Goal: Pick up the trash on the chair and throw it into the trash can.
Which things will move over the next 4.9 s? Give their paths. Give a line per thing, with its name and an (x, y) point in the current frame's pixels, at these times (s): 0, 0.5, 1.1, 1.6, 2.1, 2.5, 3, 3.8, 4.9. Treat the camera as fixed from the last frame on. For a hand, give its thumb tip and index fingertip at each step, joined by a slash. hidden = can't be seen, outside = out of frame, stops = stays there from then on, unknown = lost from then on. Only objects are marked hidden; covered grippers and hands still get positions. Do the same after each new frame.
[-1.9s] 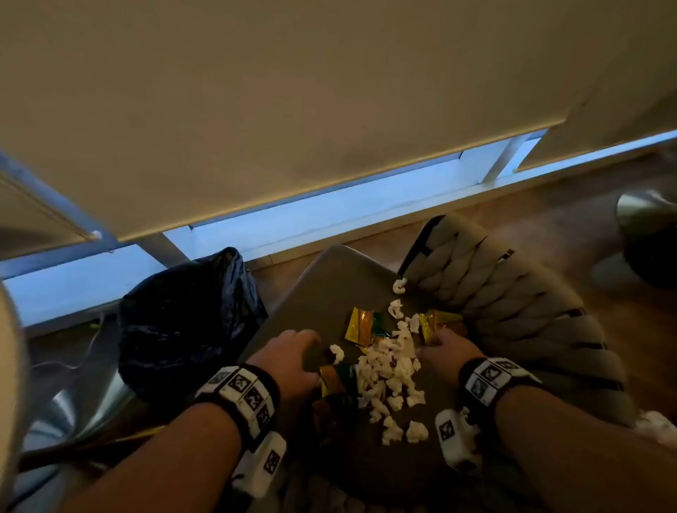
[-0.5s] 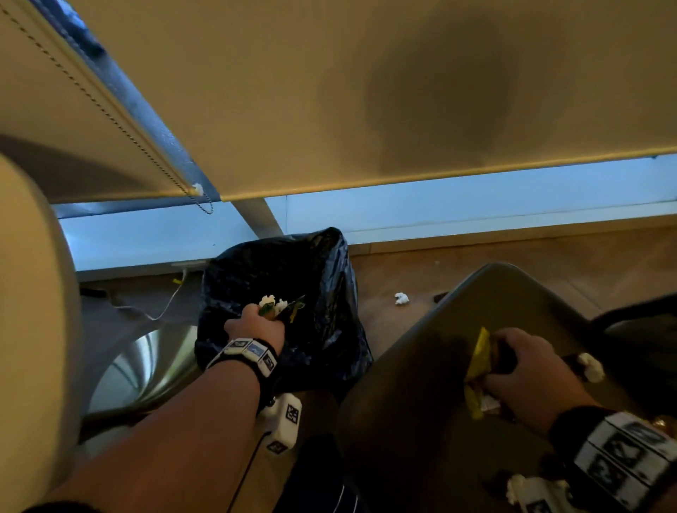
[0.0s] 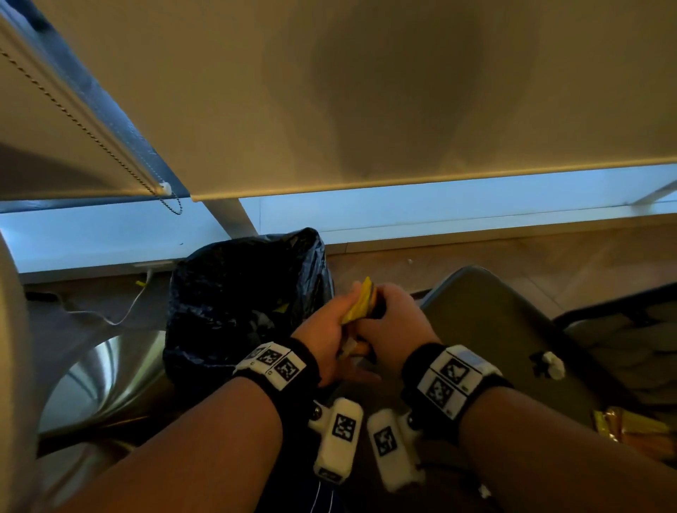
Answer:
yellow, orange and green wrapper: (361, 303) (302, 302) (295, 235) stops
yellow-orange wrapper with paper scraps: (632, 428) (632, 428) (632, 428) (596, 433) (562, 438) (541, 451) (600, 405) (341, 300) hidden
handful of crumpled white paper: (536, 494) (536, 494) (536, 494) (536, 494) (530, 468) (525, 468) (367, 327) (263, 325) hidden
left hand: (362, 284)/(384, 304) (305, 306)/(305, 302) (318, 307)/(293, 273) outside (490, 502)/(519, 485) (494, 467)/(510, 447) (357, 332)/(358, 326) (328, 285)/(341, 298) (314, 299)/(290, 281)
right hand: (355, 321)/(363, 306) (301, 316)/(324, 277) (616, 362)/(592, 355) (607, 407)/(649, 397) outside/(554, 429) (551, 481)/(535, 441) (594, 437)/(587, 411) (332, 316)/(324, 308) (541, 341)/(529, 328)

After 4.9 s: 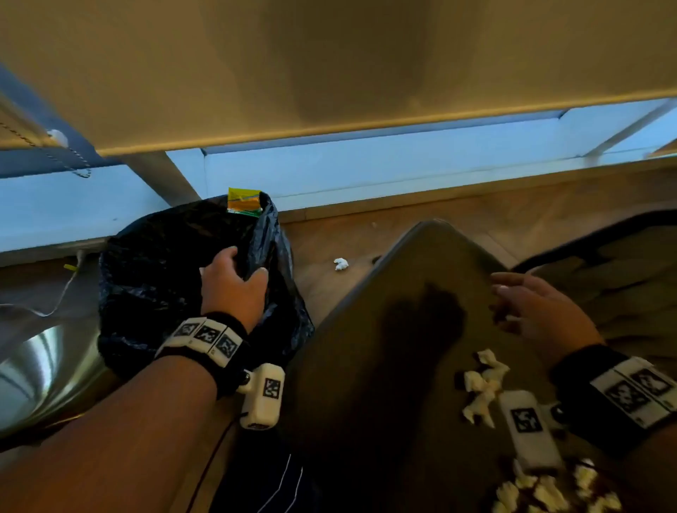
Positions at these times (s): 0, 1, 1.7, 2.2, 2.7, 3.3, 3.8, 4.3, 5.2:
small clump of white paper scraps: (483, 386) hidden hidden hidden (203, 279) hidden hidden hidden hidden
handful of crumpled white paper: (545, 492) (571, 493) (519, 410) (413, 375) (322, 319) (248, 284) (240, 294) (156, 304) hidden
left hand: (260, 264)/(233, 247) (492, 392)/(511, 377) (480, 325)/(473, 326) (248, 284)/(253, 304) (171, 265)/(166, 291) (249, 257)/(271, 256) (238, 261)/(252, 274) (191, 297)/(195, 293) outside
right hand: (500, 288)/(489, 276) (497, 499)/(596, 461) (504, 419)/(507, 367) (407, 391)/(389, 366) (321, 341)/(313, 333) (237, 293)/(239, 289) (229, 244)/(247, 241) (301, 246)/(297, 273) outside

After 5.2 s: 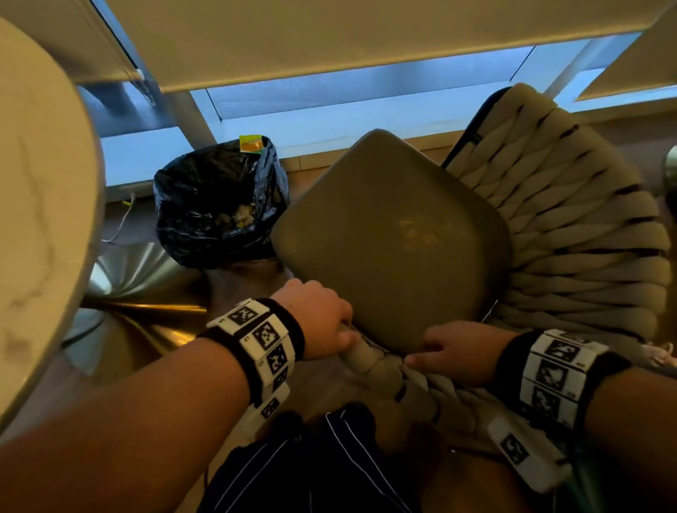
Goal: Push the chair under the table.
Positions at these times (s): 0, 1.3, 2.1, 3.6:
woven-back chair: (439, 264) (439, 264) (310, 424) outside
left hand: (359, 333)/(342, 330) outside outside/(96, 472) outside
right hand: (403, 357)/(424, 361) outside (422, 254)/(441, 223) (254, 308)/(225, 262)

